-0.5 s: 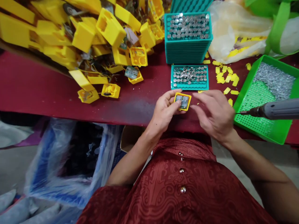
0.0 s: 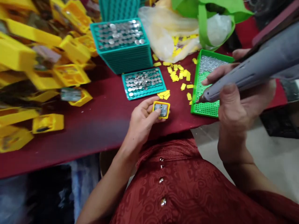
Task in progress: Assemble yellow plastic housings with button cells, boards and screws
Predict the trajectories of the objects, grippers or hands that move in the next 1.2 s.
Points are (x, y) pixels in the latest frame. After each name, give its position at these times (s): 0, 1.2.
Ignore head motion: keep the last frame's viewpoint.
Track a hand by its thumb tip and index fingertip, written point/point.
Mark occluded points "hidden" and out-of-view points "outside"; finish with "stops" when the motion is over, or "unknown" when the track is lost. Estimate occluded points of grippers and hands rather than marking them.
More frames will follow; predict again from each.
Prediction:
yellow plastic housing with circuit board: (161, 110) (173, 107)
grey electric screwdriver: (252, 70) (259, 62)
left hand: (167, 107)/(160, 98) (181, 105)/(172, 99)
right hand: (226, 85)/(240, 54) (241, 63)/(232, 53)

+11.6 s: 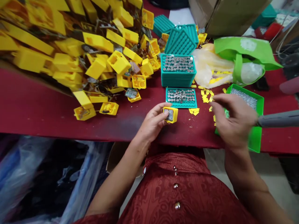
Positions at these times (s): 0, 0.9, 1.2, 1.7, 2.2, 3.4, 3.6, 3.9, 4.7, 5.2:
yellow plastic housing with circuit board: (170, 114) (165, 110) (170, 109) (177, 108) (176, 110) (180, 120) (179, 118) (171, 113) (175, 110) (177, 108)
silver button cell: hidden hidden hidden (185, 103) (178, 107) (178, 114) (178, 115) hidden hidden hidden
silver button cell: hidden hidden hidden hidden hidden hidden hidden (181, 103) (176, 108) (177, 107)
left hand: (173, 112)/(170, 105) (169, 108)/(170, 106) (174, 109)/(172, 102) (180, 110)/(178, 104) (180, 114)/(179, 104) (180, 123)/(184, 120) (180, 122)/(183, 117) (172, 111)/(173, 108) (178, 112)/(177, 105) (180, 112)/(177, 103)
right hand: (201, 101)/(198, 101) (187, 100)/(181, 100) (186, 97)/(181, 98) (186, 103)/(185, 102) (180, 106)/(178, 105) (180, 115)/(175, 119) (185, 106)/(180, 107) (182, 102)/(181, 105) (178, 106)/(178, 109) (179, 107)/(181, 110)

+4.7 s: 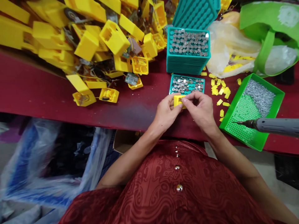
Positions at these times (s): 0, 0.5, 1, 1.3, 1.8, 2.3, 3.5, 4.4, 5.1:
yellow plastic housing with circuit board: (179, 101) (182, 100) (183, 101) (185, 102) (186, 106) (183, 106) (184, 104) (184, 106) (188, 109)
silver button cell: (181, 100) (183, 99) (185, 99) (186, 99) (186, 103) (184, 103) hidden hidden hidden
left hand: (183, 105)/(182, 96) (185, 105)/(182, 94) (184, 106)/(184, 95) (188, 105)/(186, 95) (191, 107)/(190, 102) (188, 107)/(185, 101) (185, 107)/(186, 97) (184, 100)/(184, 100) (193, 113)/(188, 103)
right hand: (183, 99)/(183, 102) (184, 99)/(186, 102) (182, 101)/(191, 100) (185, 98)/(197, 98) (201, 106)/(198, 110) (200, 102)/(197, 105) (189, 101)/(188, 102) (188, 100)/(193, 98) (187, 109)/(189, 104)

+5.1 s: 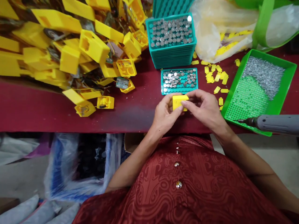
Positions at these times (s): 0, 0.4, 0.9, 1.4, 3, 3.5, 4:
yellow plastic housing with circuit board: (180, 103) (190, 103) (220, 120) (229, 128) hidden hidden hidden
grey electric screwdriver: (276, 124) (276, 124) outside outside outside outside outside
small yellow battery cover: (180, 100) (190, 100) hidden hidden hidden hidden hidden
left hand: (186, 106)/(180, 96) (194, 103)/(190, 97) (221, 123)/(223, 117) (225, 130)/(235, 129) (250, 103)/(247, 105) (258, 103)/(257, 106) (247, 99)/(245, 104)

